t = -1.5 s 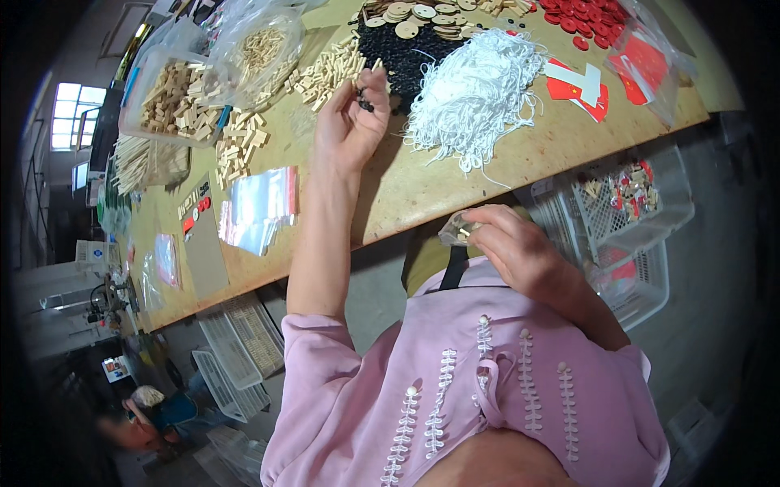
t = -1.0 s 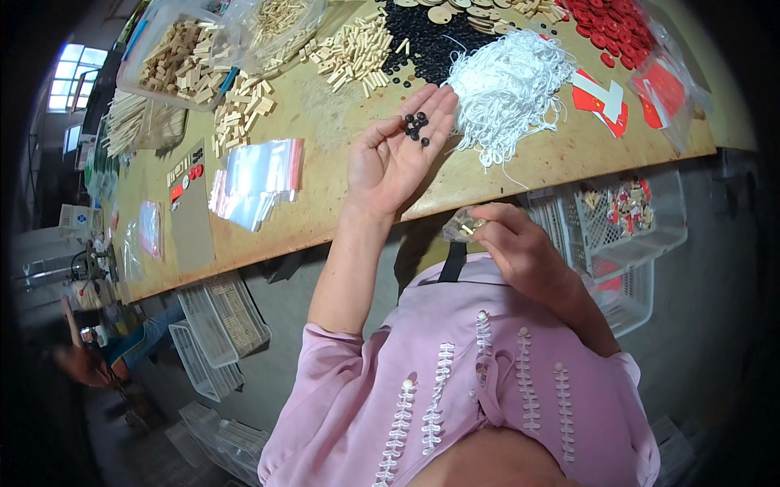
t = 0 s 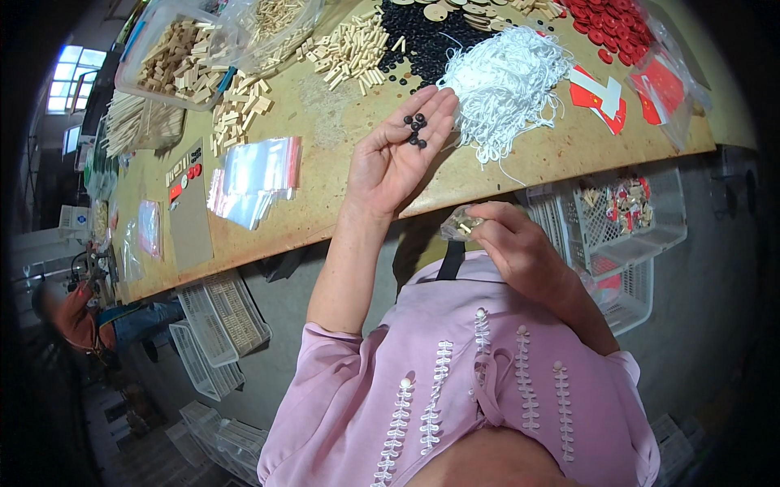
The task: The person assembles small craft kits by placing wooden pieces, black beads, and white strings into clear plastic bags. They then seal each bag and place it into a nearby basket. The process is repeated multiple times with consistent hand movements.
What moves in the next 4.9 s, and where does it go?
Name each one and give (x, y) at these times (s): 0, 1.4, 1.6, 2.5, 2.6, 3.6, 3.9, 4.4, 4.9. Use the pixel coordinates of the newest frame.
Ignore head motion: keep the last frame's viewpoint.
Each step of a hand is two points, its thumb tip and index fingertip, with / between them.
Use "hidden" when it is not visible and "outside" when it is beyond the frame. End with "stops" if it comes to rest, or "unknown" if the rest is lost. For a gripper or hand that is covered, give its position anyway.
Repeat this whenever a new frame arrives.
small clear plastic bag: (459, 224) (483, 206) (490, 189) (575, 127) (580, 134) (595, 125) (578, 104) (572, 113) (587, 128)
round wooden disc: hidden hidden hidden (533, 49) (595, 120) hidden hidden hidden hidden
pair of wooden blocks: hidden hidden hidden hidden hidden (512, 12) (557, 58) (578, 118) (592, 134)
left hand: (400, 132)/(430, 89) (384, 137)/(465, 128) (450, 107)/(482, 104) (521, 39)/(519, 36) (586, 106)/(583, 96) (506, 20)/(505, 8) (545, 61)/(550, 45) (546, 65)/(560, 48) (524, 15)/(521, 5)
right hand: (489, 243)/(481, 233) (485, 235)/(487, 219) (514, 227)/(510, 210) (589, 158)/(593, 149) (592, 155)/(595, 143) (607, 155)/(613, 147) (590, 134)/(592, 125) (580, 144)/(581, 131) (596, 167)/(600, 151)

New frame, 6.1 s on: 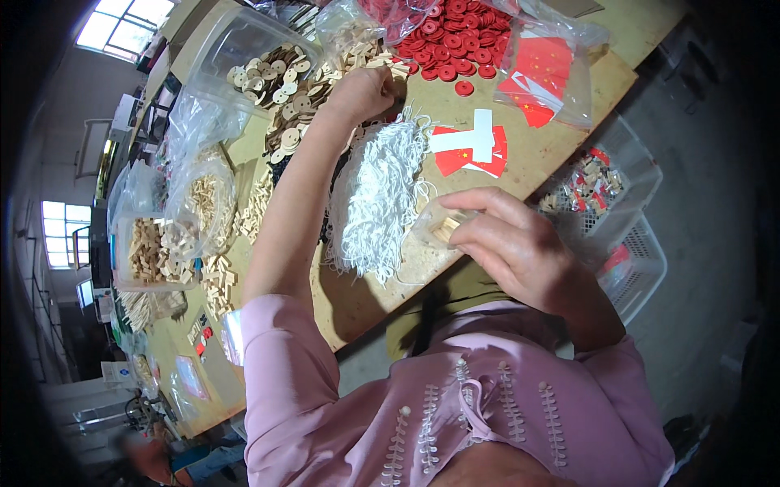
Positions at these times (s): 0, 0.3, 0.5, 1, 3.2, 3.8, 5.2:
small clear plastic bag: (439, 226) (448, 208) (441, 212) (435, 227) (399, 261) (432, 244) (396, 323)
small wooden piece: hidden (395, 81) (442, 173) (433, 226) hidden hidden hidden
red plastic wheels: hidden hidden hidden hidden (398, 244) (430, 243) (391, 324)
left hand: (387, 95)/(388, 84) (392, 94)/(392, 89) (425, 183)/(436, 160) (431, 142)/(429, 132) (385, 252)/(396, 221) (427, 193)/(428, 168) (395, 342)/(390, 338)
right hand: (465, 248)/(462, 238) (475, 228)/(471, 222) (469, 223)/(464, 216) (458, 248)/(455, 242) (428, 263)/(422, 260) (457, 243)/(452, 241) (469, 186)/(449, 175)

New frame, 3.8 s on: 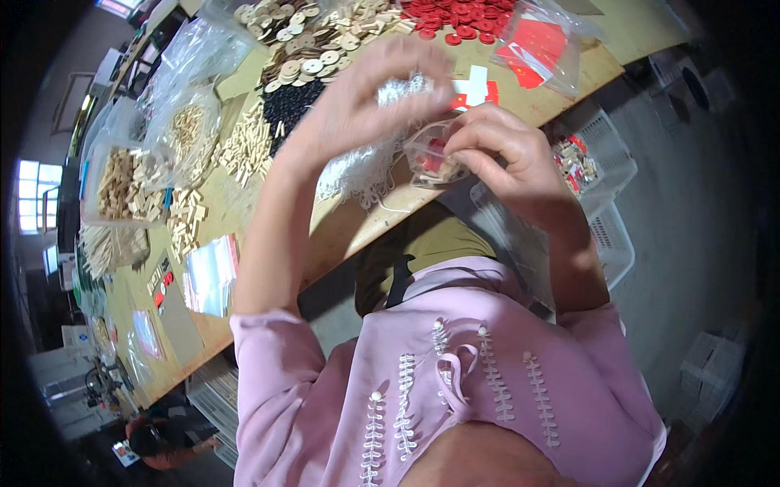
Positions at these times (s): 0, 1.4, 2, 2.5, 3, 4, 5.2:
small clear plastic bag: (434, 156) (380, 249) (381, 253) (390, 251) (377, 249) (361, 221) (351, 271)
red plastic wheels: (433, 155) (375, 250) hidden hidden (373, 238) (352, 201) (351, 254)
red sticker with yellow stars: hidden (451, 137) (386, 247) (393, 249) (393, 246) (366, 206) (355, 275)
left hand: (442, 98)/(443, 82) (376, 272)/(372, 266) (372, 266)/(367, 261) (380, 262)/(375, 256) (395, 279)/(354, 218) (348, 243)/(341, 215) (349, 268)/(337, 266)
right hand: (458, 159)/(454, 155) (476, 106)/(459, 94) (396, 232)/(389, 233) (402, 249)/(396, 247) (387, 227)/(395, 235) (372, 189)/(375, 196) (366, 256)/(370, 249)

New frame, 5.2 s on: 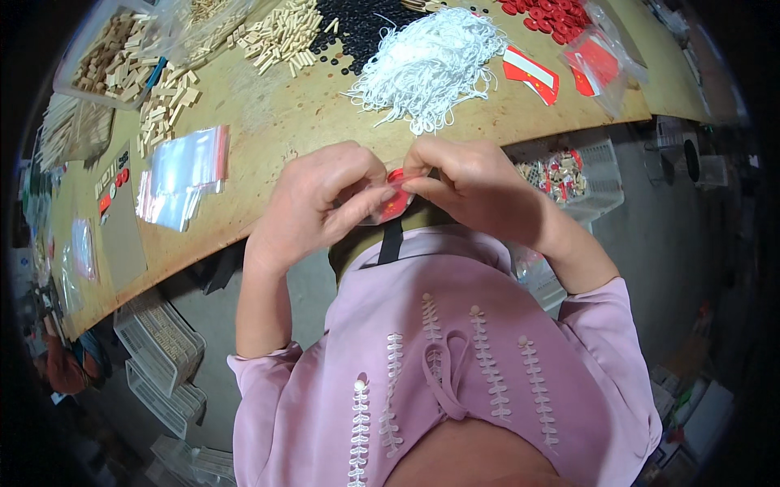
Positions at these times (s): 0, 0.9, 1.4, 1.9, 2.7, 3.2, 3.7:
small clear plastic bag: (390, 198) (402, 196) (400, 196) (393, 197) (405, 198) (416, 204) (422, 205)
red plastic wheels: (396, 178) (403, 191) (400, 193) (394, 192) hidden hidden hidden
white string: hidden (479, 105) (483, 114) (506, 117) (407, 186) (420, 198) hidden
left hand: (390, 194)/(373, 189) (397, 218)/(384, 213) (394, 220)/(381, 217) (386, 221)/(375, 218) (402, 219)/(395, 209) (414, 236)/(416, 225) (406, 218)/(407, 214)
right hand: (412, 186)/(419, 179) (507, 118)/(515, 116) (507, 117)/(514, 117) (518, 121)/(524, 111) (428, 214)/(411, 202) (434, 219)/(427, 209) (442, 225)/(424, 209)

